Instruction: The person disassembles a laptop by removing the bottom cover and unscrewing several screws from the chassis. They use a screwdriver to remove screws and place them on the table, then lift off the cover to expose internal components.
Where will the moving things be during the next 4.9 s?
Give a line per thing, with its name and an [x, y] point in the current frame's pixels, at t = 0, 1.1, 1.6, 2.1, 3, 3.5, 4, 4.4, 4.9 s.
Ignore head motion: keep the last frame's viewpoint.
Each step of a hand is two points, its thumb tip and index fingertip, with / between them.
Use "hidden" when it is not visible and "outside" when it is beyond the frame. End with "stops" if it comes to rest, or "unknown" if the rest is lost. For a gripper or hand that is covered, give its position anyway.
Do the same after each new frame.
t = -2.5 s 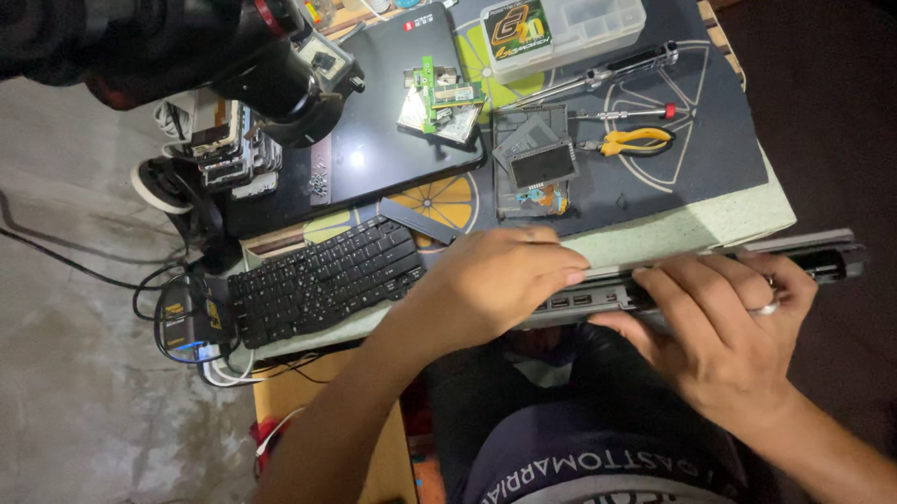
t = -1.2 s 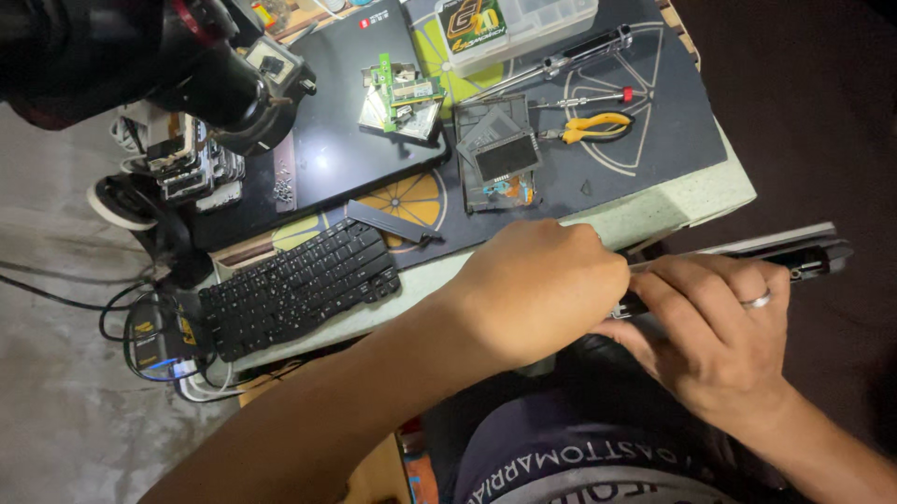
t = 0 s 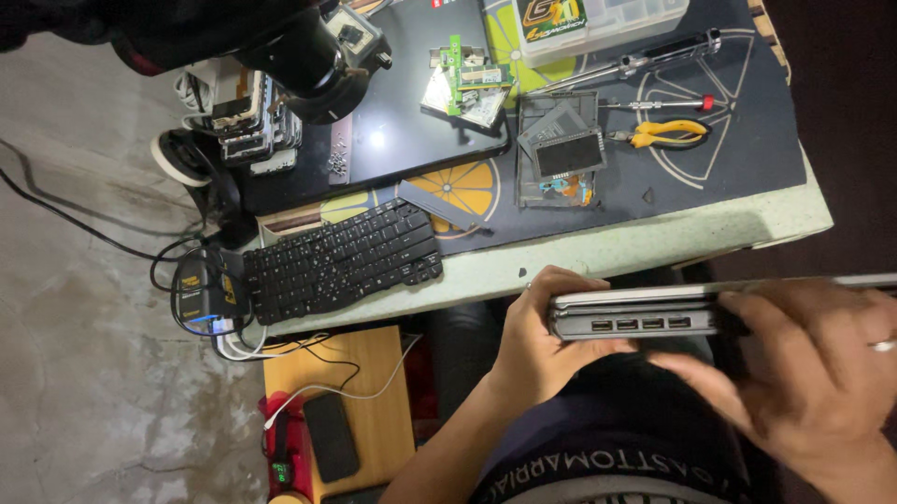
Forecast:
silver-grey laptop: [750, 308] [721, 306] [677, 311] [650, 327] [653, 331] [654, 320] [715, 367] [649, 309] [674, 297]
left hand: [628, 348]/[594, 289] [592, 317]/[578, 286] [558, 341]/[531, 283] [542, 347]/[519, 288] [518, 351]/[514, 290] [512, 336]/[512, 287] [527, 333]/[549, 303] [583, 369]/[552, 308] [591, 314]/[558, 275]
right hand: [656, 350]/[742, 300] [552, 348]/[583, 301] outside/[888, 241] [867, 304]/[839, 287] [801, 340]/[773, 300] [715, 331]/[715, 291] [787, 377]/[776, 325] [715, 337]/[724, 293] [683, 336]/[698, 266]

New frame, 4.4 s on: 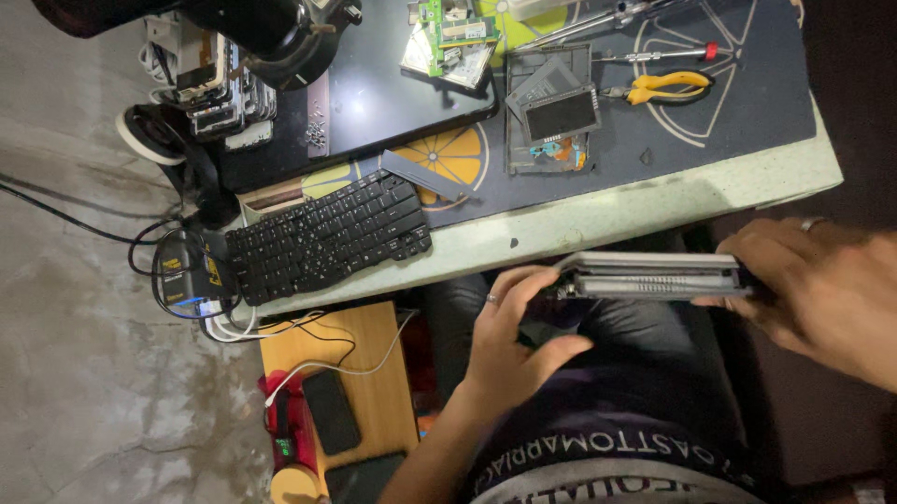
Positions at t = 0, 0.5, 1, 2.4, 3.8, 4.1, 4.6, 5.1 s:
silver-grey laptop: [652, 280] [680, 268] [710, 246] [706, 227] [682, 226] [673, 224] [675, 228] [666, 220]
left hand: [582, 345]/[549, 283] [590, 288]/[555, 248] [642, 277]/[630, 225] [640, 253]/[618, 202] [588, 250]/[574, 210] [578, 242]/[576, 210] [584, 272]/[541, 217] [579, 273]/[518, 217]
right hand: [722, 307]/[732, 261] [688, 308]/[705, 233] [694, 226]/[702, 207] [651, 229]/[671, 202] [595, 260]/[596, 213] [604, 255]/[594, 210] [627, 240]/[643, 191] [592, 266]/[634, 193]

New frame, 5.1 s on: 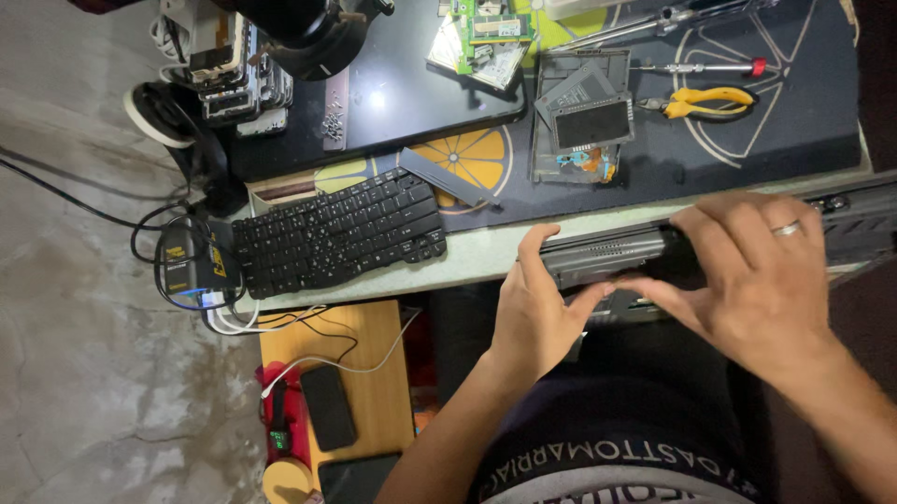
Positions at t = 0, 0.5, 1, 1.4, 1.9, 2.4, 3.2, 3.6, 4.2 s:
silver-grey laptop: [715, 245] [718, 243] [713, 247] [744, 240] [748, 235] [759, 265] [748, 292] [747, 293] [738, 287]
left hand: [611, 290]/[554, 228] [604, 289]/[551, 227] [593, 287]/[554, 224] [587, 286]/[552, 222] [611, 289]/[589, 237] [646, 297]/[640, 258] [631, 320]/[665, 299] [641, 324]/[636, 270] [645, 316]/[637, 258]
right hand: [630, 285]/[686, 215] [605, 286]/[661, 216] [579, 292]/[638, 222] [592, 295]/[621, 228] [742, 270]/[783, 220] [731, 297]/[773, 265] [756, 335]/[805, 260] [752, 326]/[803, 261] [735, 313]/[797, 248]

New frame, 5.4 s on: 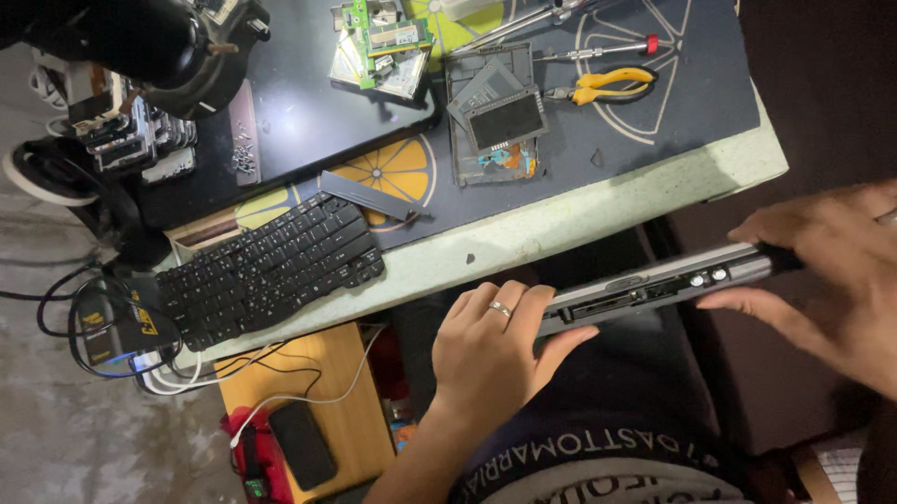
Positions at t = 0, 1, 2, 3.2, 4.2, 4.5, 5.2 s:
silver-grey laptop: [673, 283] [657, 300] [656, 271] [645, 265] [635, 263] [641, 263] [657, 272]
left hand: [590, 333]/[545, 295] [597, 350]/[540, 310] [592, 313]/[536, 283] [581, 309]/[550, 261] [568, 293]/[550, 272] [567, 288]/[552, 275] [582, 284]/[560, 284]
right hand: [721, 299]/[754, 241] [686, 335]/[739, 273] [692, 292]/[697, 273] [632, 321]/[631, 288] [621, 293]/[629, 266] [612, 290]/[626, 274] [625, 299]/[654, 285]

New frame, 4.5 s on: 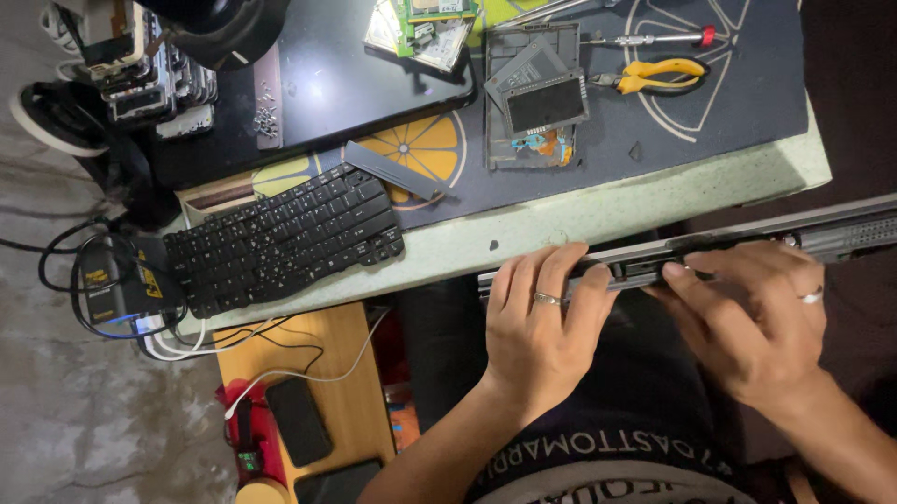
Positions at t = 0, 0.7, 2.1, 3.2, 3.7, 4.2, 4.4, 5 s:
silver-grey laptop: [694, 260] [709, 271] [719, 241] [704, 238] [710, 233] [708, 224] [721, 224] [727, 228]
left hand: [610, 281]/[598, 267] [628, 278]/[608, 276] [603, 286]/[585, 265] [596, 282]/[578, 254] [608, 266]/[584, 238] [613, 259]/[608, 206] [615, 258]/[607, 205] [628, 264]/[614, 213]
right hand: [653, 287]/[675, 271] [663, 298]/[700, 285] [730, 265]/[779, 229] [708, 273]/[737, 230] [723, 262]/[734, 218] [790, 226]/[859, 182] [727, 261]/[757, 251] [711, 240]/[726, 233]

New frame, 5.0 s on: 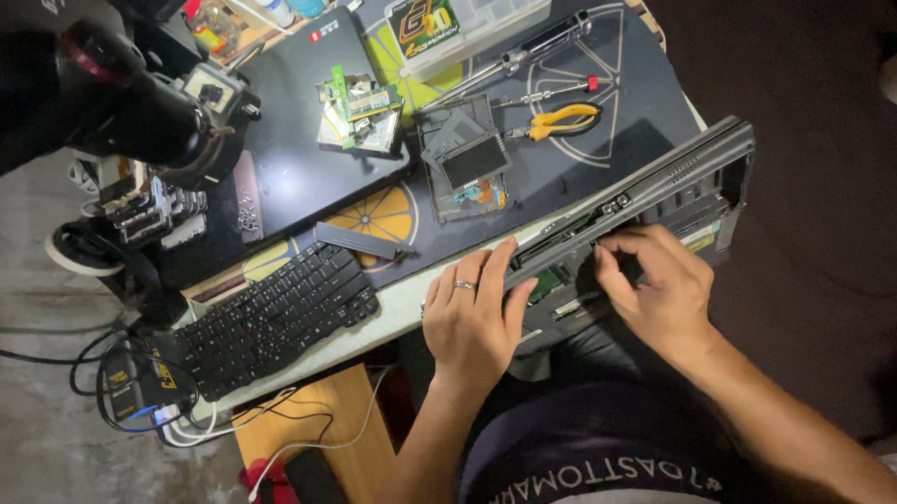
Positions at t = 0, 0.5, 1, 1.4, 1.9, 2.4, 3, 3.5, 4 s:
silver-grey laptop: [603, 238] [600, 234] [595, 239] [596, 241] [594, 240] [584, 239] [568, 244] [567, 251] [608, 284]
left hand: [533, 282]/[506, 243] [532, 280]/[505, 240] [529, 281]/[502, 242] [527, 286]/[499, 245] [526, 287]/[497, 247] [516, 305]/[484, 253] [478, 319]/[465, 251] [510, 319]/[482, 261] [558, 355]/[517, 296]
right hand: [600, 249]/[608, 242] [595, 247]/[608, 243] [592, 251]/[603, 243] [622, 258]/[623, 244] [634, 222]/[629, 236] [606, 234]/[601, 267] [510, 293]/[515, 311] [571, 244]/[580, 216] [656, 228]/[660, 244]

